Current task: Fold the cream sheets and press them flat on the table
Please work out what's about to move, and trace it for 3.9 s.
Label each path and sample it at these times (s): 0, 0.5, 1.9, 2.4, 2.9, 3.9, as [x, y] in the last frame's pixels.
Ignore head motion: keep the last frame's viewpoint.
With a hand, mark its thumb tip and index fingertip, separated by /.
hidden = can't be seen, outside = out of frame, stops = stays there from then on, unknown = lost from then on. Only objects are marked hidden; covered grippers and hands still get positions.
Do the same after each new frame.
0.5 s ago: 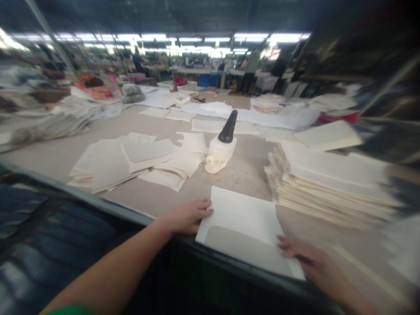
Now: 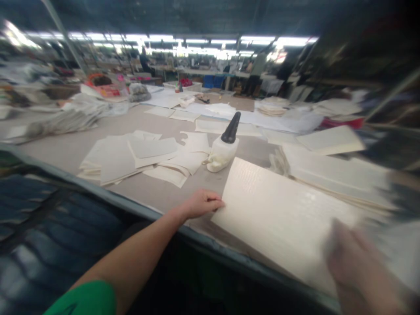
cream two-layer sheet with beige band: [285, 220] [239, 215] hidden hidden [252, 220] [252, 219]
left hand: [225, 204]/[218, 209] [213, 201]/[204, 203] unknown

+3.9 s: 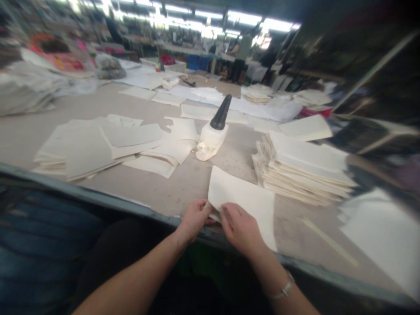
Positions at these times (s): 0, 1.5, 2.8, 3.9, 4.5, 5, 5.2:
cream two-layer sheet with beige band: [243, 206] [241, 206] [238, 202] [233, 202] [232, 200] [232, 200] [240, 202]
left hand: [217, 206]/[216, 205] [220, 208]/[217, 207] [211, 194]/[209, 199] [208, 196]/[207, 189] stops
right hand: [225, 215]/[220, 208] [226, 222]/[214, 210] [215, 232]/[216, 206] [231, 238]/[252, 220] [224, 208]/[239, 194] [223, 210]/[240, 193] [203, 211]/[217, 189]

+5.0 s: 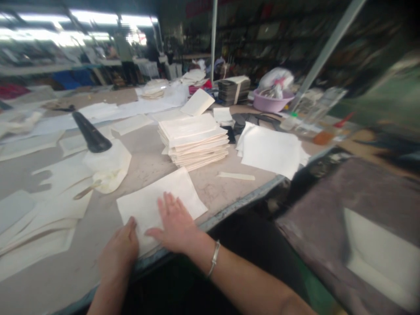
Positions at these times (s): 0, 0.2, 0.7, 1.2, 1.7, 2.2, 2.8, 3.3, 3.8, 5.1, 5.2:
cream two-layer sheet with beige band: [161, 209] [163, 207] [161, 206] [162, 207] [164, 208] [163, 209] [167, 207] [166, 211] [147, 204] stops
right hand: [145, 232]/[159, 200] [115, 259]/[132, 216] [135, 239]/[149, 208] [157, 208]/[168, 189] [163, 199]/[174, 182] [165, 199]/[173, 183] [169, 201]/[174, 186] [172, 203]/[174, 188] [159, 231]/[137, 227] [192, 167]/[191, 165] [190, 167]/[189, 165]

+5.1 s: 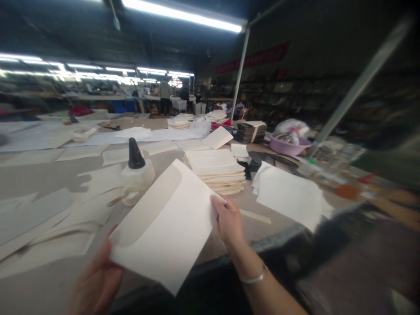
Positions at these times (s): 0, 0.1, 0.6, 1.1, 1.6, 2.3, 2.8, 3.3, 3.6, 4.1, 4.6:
cream two-layer sheet with beige band: [167, 223] [166, 224] [161, 229] [159, 226] [170, 251] [166, 250] [163, 247] [161, 254] [161, 254] [161, 249] [164, 245]
right hand: [213, 198]/[211, 195] [212, 197]/[210, 195] [190, 223]/[195, 208] [192, 218]/[195, 208] [195, 219]/[196, 213] [192, 223]/[192, 218] [196, 221]/[193, 216] [199, 219]/[198, 204] [200, 220]/[198, 212] [194, 239]/[187, 235] [203, 229]/[191, 212]

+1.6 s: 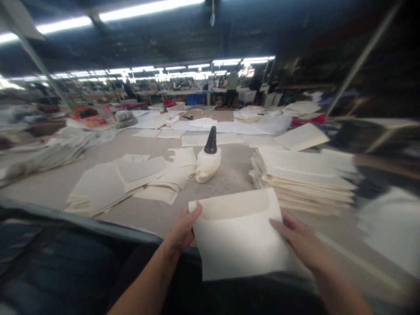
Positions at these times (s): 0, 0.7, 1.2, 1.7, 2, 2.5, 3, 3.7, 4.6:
cream two-layer sheet with beige band: [240, 234] [235, 230] [233, 227] [235, 231] [235, 232] [230, 227] [242, 226] [233, 217] [229, 218]
left hand: [204, 208]/[209, 202] [194, 199]/[199, 195] [195, 200]/[195, 198] [197, 204]/[196, 204] [199, 208]/[195, 204] [193, 201]/[197, 198] unknown
right hand: [271, 218]/[267, 212] [266, 220]/[262, 215] [273, 220]/[266, 213] [280, 219]/[275, 204] [281, 221]/[276, 213] [274, 237]/[259, 229] [291, 232]/[271, 208] [234, 273]/[226, 229] [225, 252]/[217, 239]

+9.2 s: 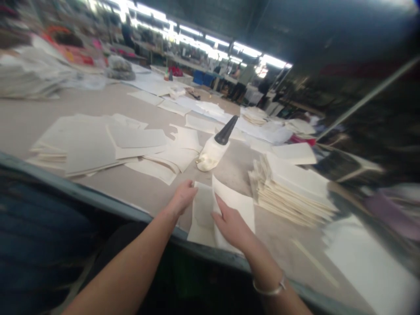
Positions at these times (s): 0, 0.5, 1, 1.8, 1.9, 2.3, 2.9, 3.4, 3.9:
cream two-layer sheet with beige band: [222, 215] [238, 207] [239, 207] [247, 221] [248, 218] [243, 223] [250, 228] [249, 229] [243, 218]
left hand: [198, 188]/[195, 180] [219, 182]/[218, 178] [220, 187]/[217, 181] [220, 190]/[220, 191] [218, 188]/[219, 190] [217, 202]/[215, 203] [215, 214]/[218, 214] [210, 233]/[220, 240] [219, 239]/[232, 250]
right hand: [216, 212]/[214, 192] [214, 222]/[214, 194] [222, 236]/[221, 203] [208, 238]/[209, 207] [213, 237]/[212, 208] [281, 220]/[271, 208] [289, 233]/[283, 225] [293, 236]/[285, 231] [279, 224]/[272, 224]

